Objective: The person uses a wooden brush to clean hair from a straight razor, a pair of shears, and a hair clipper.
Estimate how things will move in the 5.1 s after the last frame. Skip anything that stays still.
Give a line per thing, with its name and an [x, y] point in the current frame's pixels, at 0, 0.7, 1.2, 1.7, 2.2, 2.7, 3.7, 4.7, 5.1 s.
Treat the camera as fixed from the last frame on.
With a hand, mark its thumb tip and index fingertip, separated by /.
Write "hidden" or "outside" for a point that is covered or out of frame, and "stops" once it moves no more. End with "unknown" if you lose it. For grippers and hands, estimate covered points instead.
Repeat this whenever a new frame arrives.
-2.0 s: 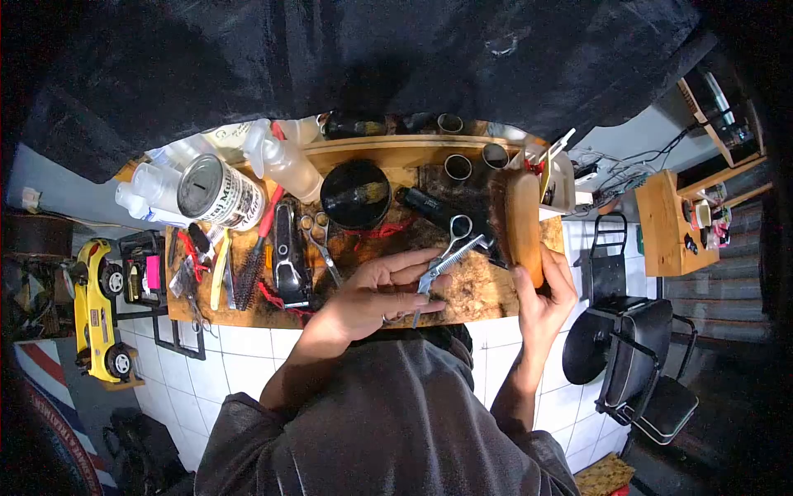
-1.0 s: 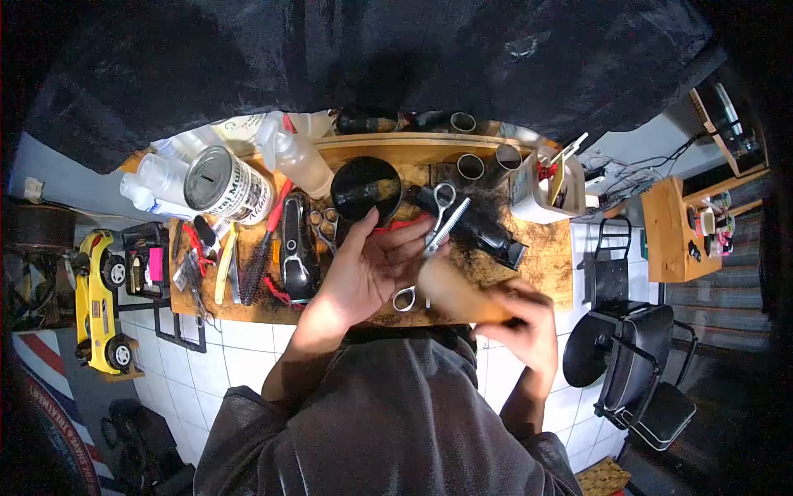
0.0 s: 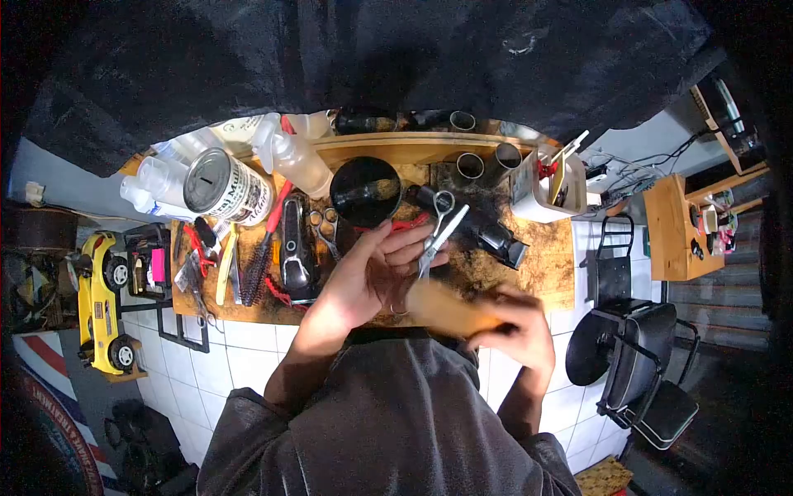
wooden brush: [456, 312] [472, 268] [428, 334] [460, 269] [460, 280] [454, 303] stops
silver thinning shears: [430, 253] [426, 286] [421, 258] [377, 244] [412, 265] [436, 287] [433, 275] [414, 272] [410, 268]
left hand: [380, 216]/[433, 229] [424, 259]/[446, 257] [390, 222]/[442, 225] [373, 241]/[385, 216] [404, 262]/[418, 239] [435, 276]/[449, 253] [410, 251]/[433, 254] [292, 196]/[398, 188] [291, 201]/[397, 196]
right hand: [469, 349]/[475, 307] [474, 310]/[494, 273] [453, 366]/[455, 329] [480, 307]/[487, 281] [467, 310]/[451, 291] [441, 325]/[481, 263] [438, 319]/[455, 266] [437, 303]/[445, 262] [431, 296]/[437, 270]

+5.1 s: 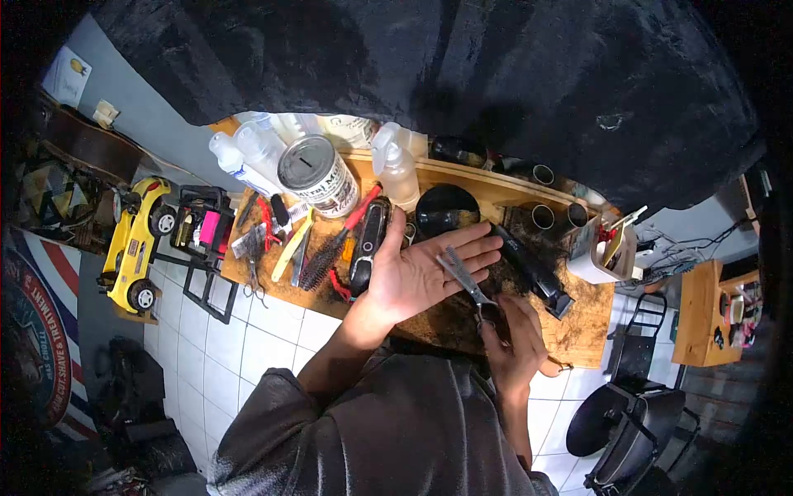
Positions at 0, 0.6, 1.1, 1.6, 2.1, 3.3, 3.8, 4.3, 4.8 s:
silver thinning shears: [476, 294] [469, 301] [488, 338] [474, 342] [483, 339] [500, 340] [502, 340] stops
left hand: [395, 205]/[484, 228] [398, 205]/[491, 230] [474, 216]/[543, 267] [479, 218]/[547, 270] [468, 212]/[539, 260] [482, 277]/[499, 270] [486, 273]/[499, 269] [495, 290]/[512, 281] [496, 292]/[507, 280]
right hand: [487, 323]/[500, 300] [486, 326]/[497, 304] [505, 399]/[450, 364] [462, 402]/[450, 380] [479, 401]/[458, 377] [526, 399]/[466, 381] [524, 398]/[467, 378] [541, 393]/[478, 374] [537, 392]/[476, 375]

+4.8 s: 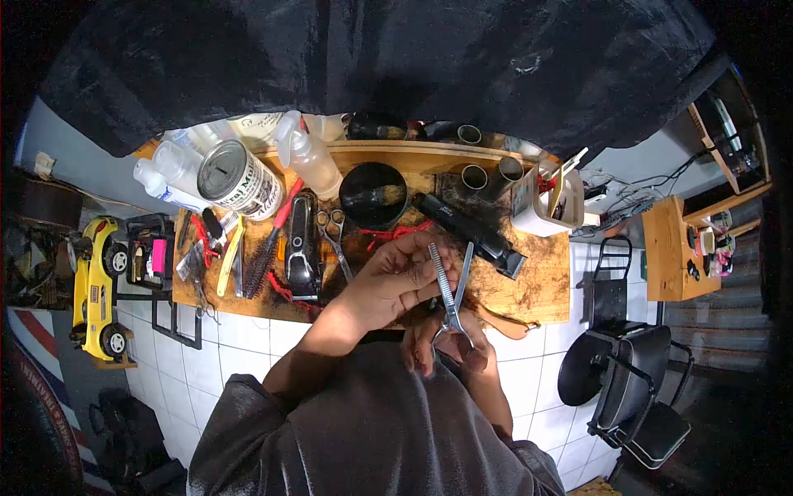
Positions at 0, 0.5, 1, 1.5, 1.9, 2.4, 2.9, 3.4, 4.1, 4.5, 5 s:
silver thinning shears: [452, 314] [443, 312] [448, 262] [445, 258] [448, 258] [427, 278] [427, 280] [429, 274] [456, 308] [455, 307] [442, 293]
left hand: [427, 264]/[438, 249] [417, 249]/[433, 228] [436, 269]/[441, 234] [423, 252]/[426, 235] [402, 243]/[400, 230] [416, 263]/[408, 235] [398, 243]/[400, 229] [307, 204]/[402, 195] [360, 197]/[447, 219] [376, 202]/[457, 240] [444, 300]/[450, 299]
right hand: [496, 362]/[429, 354] [463, 366]/[418, 342] [428, 284]/[456, 250] [432, 277]/[457, 244] [435, 278]/[464, 245] [418, 305]/[448, 246] [419, 305]/[447, 248] [443, 288]/[455, 261] [510, 370]/[416, 353] [495, 371]/[441, 363] [408, 347]/[417, 335]

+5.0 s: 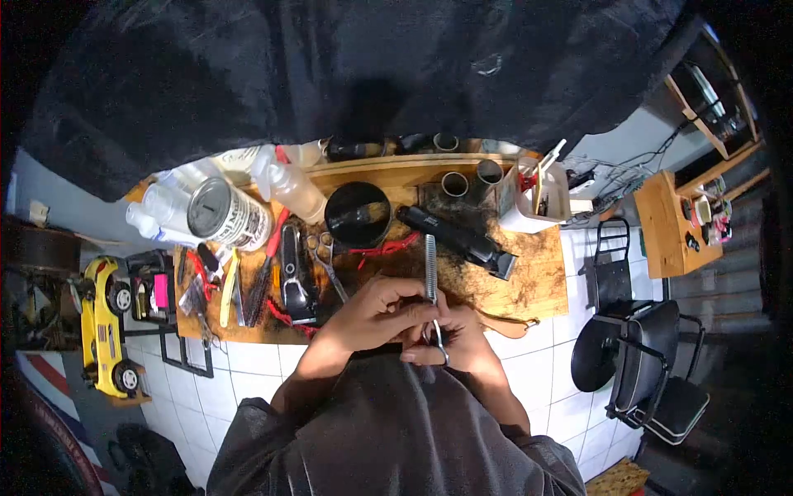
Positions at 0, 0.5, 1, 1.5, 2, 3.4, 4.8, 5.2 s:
wooden brush: [468, 311] [468, 311] [468, 311] [468, 311] [468, 311] [468, 311] [442, 368] [490, 299]
silver thinning shears: [432, 304] [466, 263] [507, 212] [486, 170] stops
black hair clipper: [460, 239] [460, 239] [460, 239] [460, 239] [460, 239] [454, 230] [447, 313] [436, 343]
left hand: [434, 312]/[440, 310] [470, 249]/[480, 258] [497, 190]/[519, 198] [454, 206]/[471, 204] [401, 269]/[406, 259] [483, 321]/[486, 311] [414, 286]/[456, 301] [438, 325]/[458, 334]
right hand: [405, 360]/[412, 347] [465, 315]/[460, 274] [521, 244]/[537, 223] [494, 190]/[497, 168] [447, 331]/[468, 299] [483, 282]/[485, 238] [466, 392]/[458, 380] [506, 337]/[523, 304]

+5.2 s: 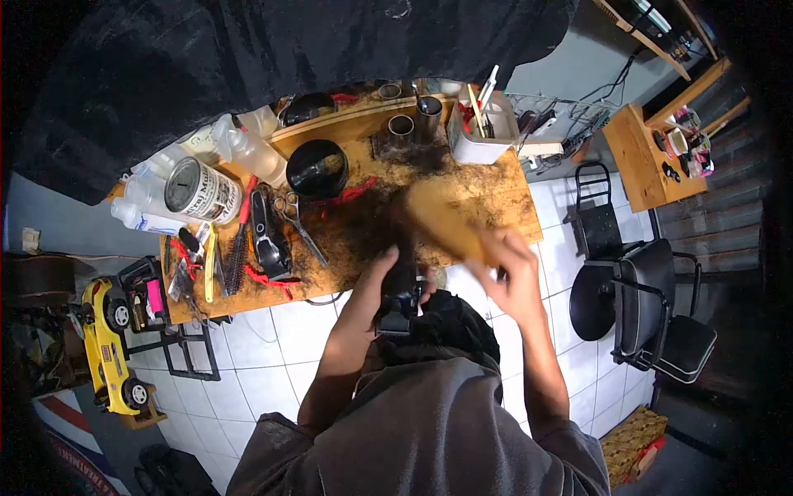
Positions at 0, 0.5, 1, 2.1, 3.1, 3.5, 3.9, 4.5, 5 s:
wooden brush: [450, 222] [464, 209] [468, 201] [449, 214] [496, 205] [461, 234] [425, 307] [451, 248] [425, 258]
black hair clipper: [400, 270] [408, 264] [402, 257] [411, 264] [429, 273] [428, 295] [413, 274] [413, 287] [412, 266]
left hand: [398, 251]/[424, 262] [395, 246]/[419, 253] [391, 242]/[418, 242] [394, 228]/[422, 232] [434, 266]/[447, 268] [427, 259]/[444, 265] [395, 249]/[427, 258] [407, 252]/[426, 257] [400, 235]/[426, 243]
right hand: [472, 257]/[483, 221] [481, 253]/[492, 224] [478, 243]/[494, 215] [470, 258]/[487, 230] [501, 252]/[525, 223] [476, 282]/[491, 249] [461, 331]/[461, 302] [471, 285]/[482, 266] [450, 292]/[465, 266]

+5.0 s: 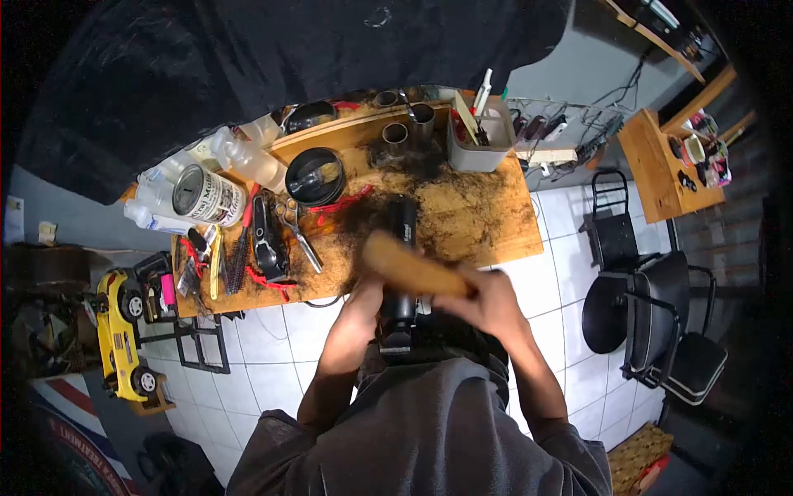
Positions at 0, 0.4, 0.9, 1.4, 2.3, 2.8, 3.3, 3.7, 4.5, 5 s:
wooden brush: [414, 268] [425, 293] [422, 269] [419, 231] [401, 178] [415, 176] [407, 199] [404, 231] [439, 198] [423, 181]
black hair clipper: [399, 275] [386, 256] [380, 242] [365, 242] [379, 227] [376, 223] [387, 236] [380, 214] [388, 223] [385, 227]
left hand: [387, 244]/[415, 252] [362, 229]/[392, 226] [347, 222]/[384, 214] [327, 206]/[368, 207] [350, 183]/[380, 184] [365, 180]/[393, 190] [380, 193]/[379, 179] [364, 184]/[384, 183] [386, 188]/[402, 194] [360, 183]/[395, 198]
right hand: [434, 304]/[454, 277] [456, 317]/[455, 277] [455, 288]/[459, 255] [442, 260]/[441, 233] [426, 224]/[435, 212] [430, 223]/[439, 212] [425, 239]/[439, 220] [422, 272]/[434, 242] [456, 245]/[459, 223] [440, 227]/[454, 199]

